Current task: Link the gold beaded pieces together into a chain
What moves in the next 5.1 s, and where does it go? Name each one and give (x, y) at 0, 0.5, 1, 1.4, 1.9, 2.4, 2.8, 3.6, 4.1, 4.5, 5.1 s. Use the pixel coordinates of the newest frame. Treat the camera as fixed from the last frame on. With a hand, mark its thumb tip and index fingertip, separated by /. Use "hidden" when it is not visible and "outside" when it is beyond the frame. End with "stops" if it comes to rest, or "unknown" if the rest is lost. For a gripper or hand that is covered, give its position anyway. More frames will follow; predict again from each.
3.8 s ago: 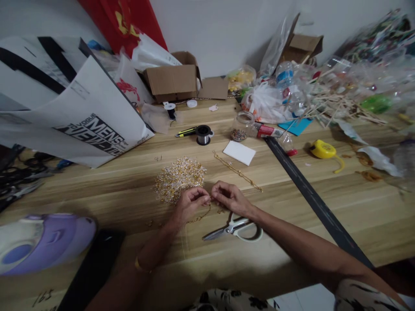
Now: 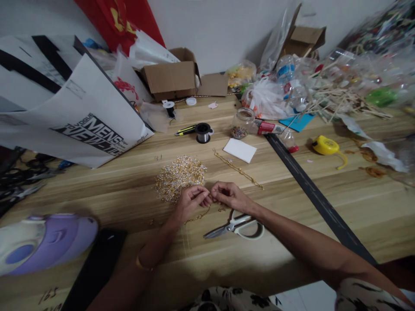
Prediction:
gold beaded chain: (200, 216) (200, 216) (199, 216) (198, 218) (205, 215) (207, 205) (211, 208) (204, 215) stops
left hand: (211, 193)/(209, 196) (211, 193)/(209, 196) (208, 195)/(209, 196) (208, 195)/(209, 197) (209, 207)/(208, 210) (207, 209)/(206, 215) (208, 215)/(208, 220) (204, 204)/(205, 207) (206, 204)/(205, 208) (206, 202)/(205, 207) (206, 193)/(204, 195)

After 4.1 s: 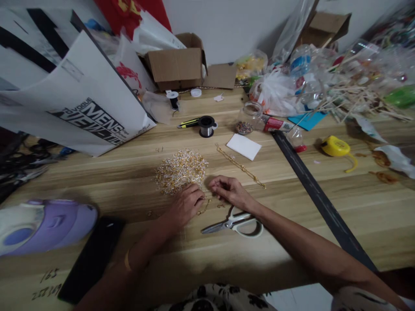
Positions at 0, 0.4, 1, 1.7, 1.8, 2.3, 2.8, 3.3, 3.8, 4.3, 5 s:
left hand: (205, 199)/(204, 203) (205, 197)/(204, 202) (206, 188)/(204, 190) (205, 189)/(204, 190) (205, 190)/(205, 191) (207, 190)/(205, 191) stops
right hand: (211, 189)/(211, 188) (212, 189)/(211, 188) (211, 189)/(213, 191) (214, 192)/(214, 195) (214, 193)/(213, 197) stops

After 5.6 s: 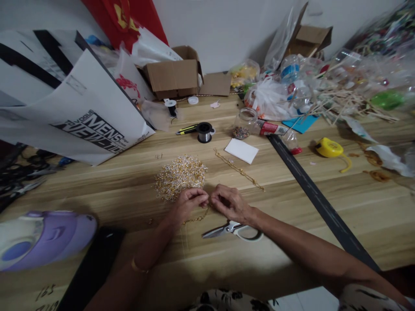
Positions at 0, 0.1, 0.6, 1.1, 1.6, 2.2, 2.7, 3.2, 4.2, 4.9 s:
right hand: (213, 201)/(214, 205) (213, 200)/(213, 204) (211, 201)/(211, 203) (213, 197)/(213, 199) (214, 195)/(213, 196) (210, 199)/(210, 200) (214, 194)/(214, 197) (214, 194)/(214, 197) (214, 195)/(214, 198) (213, 199)/(213, 202)

